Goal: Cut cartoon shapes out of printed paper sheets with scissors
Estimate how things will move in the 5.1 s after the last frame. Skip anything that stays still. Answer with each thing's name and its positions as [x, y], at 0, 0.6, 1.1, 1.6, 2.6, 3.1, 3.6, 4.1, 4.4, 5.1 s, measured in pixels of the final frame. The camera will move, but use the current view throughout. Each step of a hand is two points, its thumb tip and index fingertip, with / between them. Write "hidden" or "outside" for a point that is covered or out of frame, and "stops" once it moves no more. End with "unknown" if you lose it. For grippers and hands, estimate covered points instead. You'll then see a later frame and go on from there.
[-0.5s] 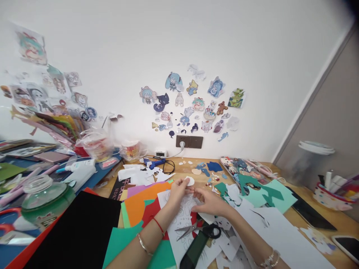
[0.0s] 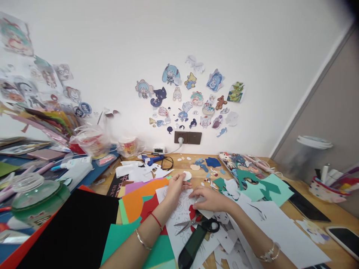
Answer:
larger white paper cutout: [187, 176] [186, 175] [187, 176] [192, 179] [194, 174] [192, 176] [192, 177] [192, 178] [189, 177] [180, 160]
left hand: [185, 172]/[187, 173] [184, 172]/[186, 172] [186, 173]/[187, 172] [191, 176]/[191, 176] [192, 179]/[193, 173] [192, 177]/[194, 178] [194, 178]/[196, 180] [193, 177]/[195, 179] [190, 175]/[191, 176] [182, 158]/[183, 160]
right hand: [194, 208]/[188, 200] [193, 192]/[192, 185] [198, 182]/[197, 175] [199, 177]/[199, 174] [197, 176]/[197, 172] [197, 176]/[196, 174] [196, 175]/[196, 179] [197, 177]/[197, 180] [215, 213]/[205, 215] [212, 228]/[204, 215]

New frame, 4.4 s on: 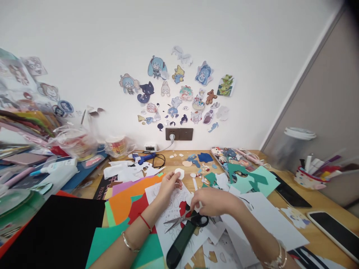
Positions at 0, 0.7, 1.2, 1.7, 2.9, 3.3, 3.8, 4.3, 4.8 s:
black-handled scissors: [187, 218] [188, 216] [198, 186] [203, 201] [206, 205] [206, 207] [204, 206] [203, 206] [204, 209]
larger white paper cutout: [179, 173] [168, 157] [165, 151] [169, 157] [185, 171] [186, 177] [188, 176] [191, 183] [193, 185]
left hand: [180, 172]/[182, 172] [170, 155]/[172, 157] [168, 149]/[166, 156] [171, 156]/[171, 163] [187, 172]/[183, 169] [184, 177]/[178, 163] [187, 177]/[186, 190] [186, 185]/[187, 200] [187, 191]/[190, 204]
right hand: [204, 207]/[194, 211] [201, 222]/[194, 210] [203, 204]/[193, 194] [208, 230]/[201, 222] [213, 236]/[196, 224] [216, 251]/[202, 231] [203, 253]/[204, 230] [202, 243]/[200, 234] [200, 254]/[204, 238]

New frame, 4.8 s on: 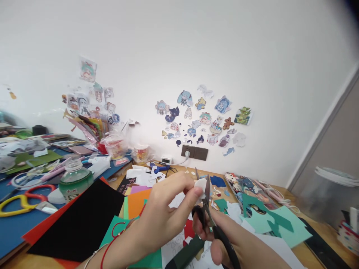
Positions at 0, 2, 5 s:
black-handled scissors: [208, 214] [210, 224] [210, 226]
larger white paper cutout: [200, 187] [201, 198] [199, 205]
left hand: [196, 189]/[196, 200] [198, 199]/[195, 213] [195, 199]/[188, 215]
right hand: [199, 246]/[204, 237] [213, 266]/[209, 250] outside/[195, 255]

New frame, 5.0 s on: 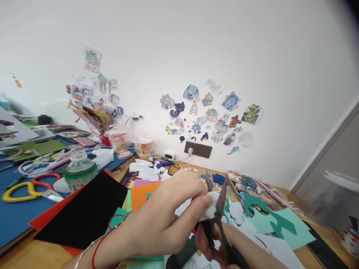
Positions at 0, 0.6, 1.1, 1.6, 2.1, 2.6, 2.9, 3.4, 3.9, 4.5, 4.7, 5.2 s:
black-handled scissors: [219, 226] [220, 227] [221, 226] [207, 214] [200, 209] [173, 201] stops
larger white paper cutout: [211, 205] [212, 209] [212, 209] [188, 164] [181, 155] [181, 156] [185, 161] [194, 167] [195, 168] stops
left hand: [207, 199]/[199, 215] [207, 204]/[199, 224] [207, 201]/[203, 219] [183, 158]/[186, 172] [181, 152]/[181, 155] [181, 157]/[176, 157] [184, 160]/[183, 162] [192, 167]/[192, 169] [194, 166]/[194, 170] [195, 166]/[192, 169] [196, 168]/[193, 169] [196, 170]/[194, 170]
right hand: outside/[203, 255] [208, 266]/[201, 253] [211, 268]/[210, 256] unknown

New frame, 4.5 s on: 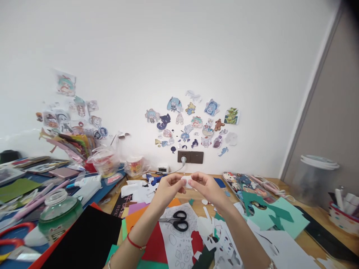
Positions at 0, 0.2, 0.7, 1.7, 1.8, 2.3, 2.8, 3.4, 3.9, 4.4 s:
larger white paper cutout: [187, 182] [187, 181] [187, 182] [179, 177] [180, 177] [179, 176] [184, 178] [182, 171] [180, 169] [178, 168]
small round white paper piece: [205, 202] [205, 202] [205, 202] hidden hidden [196, 183] [195, 179] [195, 176] [191, 175] [189, 176]
left hand: [189, 179]/[187, 182] [190, 180]/[188, 181] [190, 182]/[188, 182] [181, 176]/[178, 177] [181, 177]/[179, 178] [182, 175]/[179, 176] [187, 178]/[184, 179] [183, 171]/[184, 175] [182, 170]/[184, 172] [180, 168]/[181, 169]
right hand: [189, 180]/[190, 182] [188, 181]/[189, 181] [187, 181]/[189, 183] [198, 194]/[198, 193] [198, 197]/[198, 195] [197, 180]/[197, 173] [196, 177]/[195, 173] [197, 174]/[196, 172] [194, 175]/[192, 170] [191, 179]/[190, 171]

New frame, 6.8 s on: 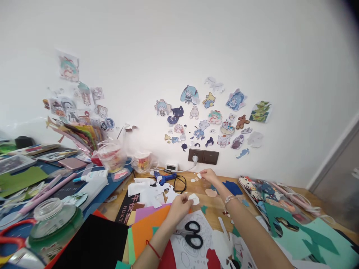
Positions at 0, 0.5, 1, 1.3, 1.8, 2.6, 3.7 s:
larger white paper cutout: [194, 199] [189, 195] [186, 200] [195, 217] [238, 232] [272, 231] [266, 240]
small oval white paper piece: [199, 176] [196, 177] [192, 179] [205, 195] [239, 227] [275, 230] [306, 265]
left hand: [193, 197]/[192, 196] [190, 193]/[190, 192] [188, 189]/[189, 189] [203, 195]/[206, 202] [240, 221]/[239, 238] [265, 226]/[266, 237] [267, 233]/[258, 235]

